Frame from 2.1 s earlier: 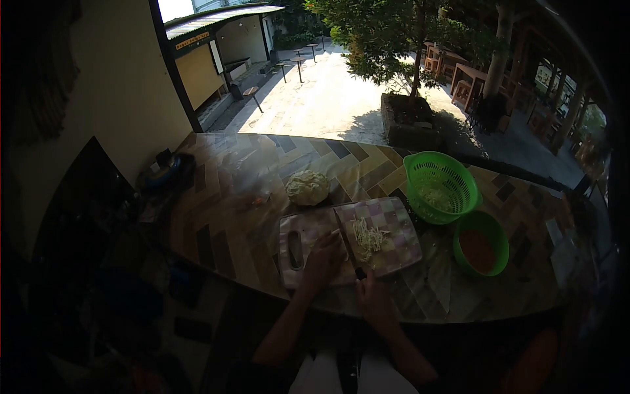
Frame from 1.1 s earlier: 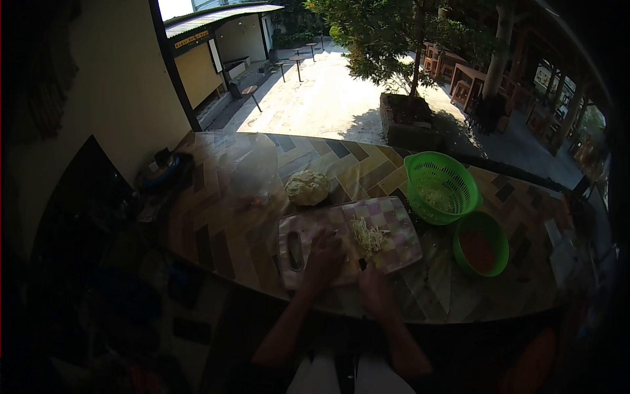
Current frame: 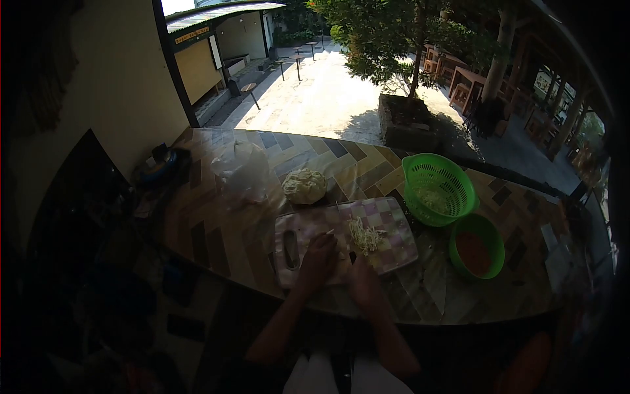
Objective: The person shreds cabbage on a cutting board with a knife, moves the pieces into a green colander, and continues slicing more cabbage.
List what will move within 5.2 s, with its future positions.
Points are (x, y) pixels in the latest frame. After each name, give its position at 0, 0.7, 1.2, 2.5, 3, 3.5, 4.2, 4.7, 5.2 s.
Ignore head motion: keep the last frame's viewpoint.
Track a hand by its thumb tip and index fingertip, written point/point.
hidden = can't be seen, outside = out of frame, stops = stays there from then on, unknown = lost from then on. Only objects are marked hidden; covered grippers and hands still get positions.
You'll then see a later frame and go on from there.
kitchen knife with black handle: (345, 235) (342, 251) (342, 248) (340, 244) (349, 240) (342, 251) (353, 239) (341, 252) (337, 248)
right hand: (351, 266)/(358, 264) (349, 285)/(357, 279) (350, 277)/(357, 270) (347, 276)/(355, 270) (357, 271)/(365, 267) (351, 282)/(357, 270) (362, 271)/(368, 266) (350, 283)/(357, 274) (348, 279)/(355, 268)

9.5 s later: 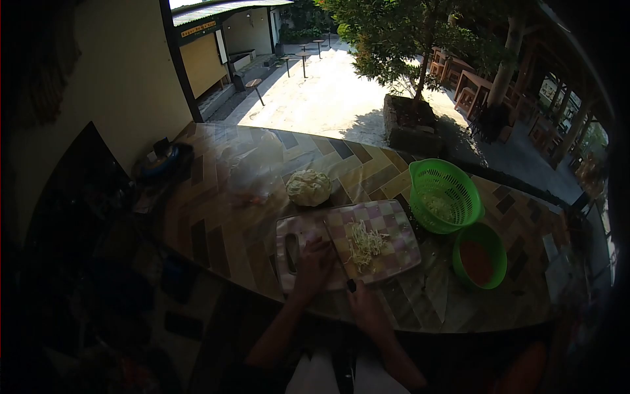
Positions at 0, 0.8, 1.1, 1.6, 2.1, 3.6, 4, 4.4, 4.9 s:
right hand: (347, 292)/(355, 289) (348, 290)/(355, 284) (347, 293)/(353, 286) (346, 282)/(355, 276) (347, 295)/(353, 288) (346, 285)/(353, 275) (346, 290)/(352, 285) stops

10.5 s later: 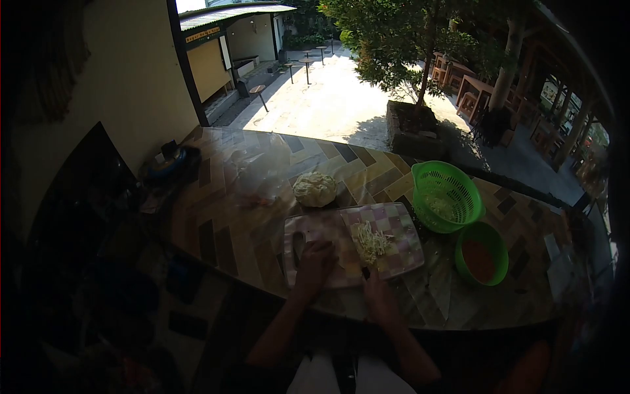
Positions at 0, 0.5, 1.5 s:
kitchen knife with black handle: (355, 249) (344, 262) (351, 250)
right hand: (364, 282)/(371, 275) (356, 294)/(361, 290) (359, 283)/(368, 275)

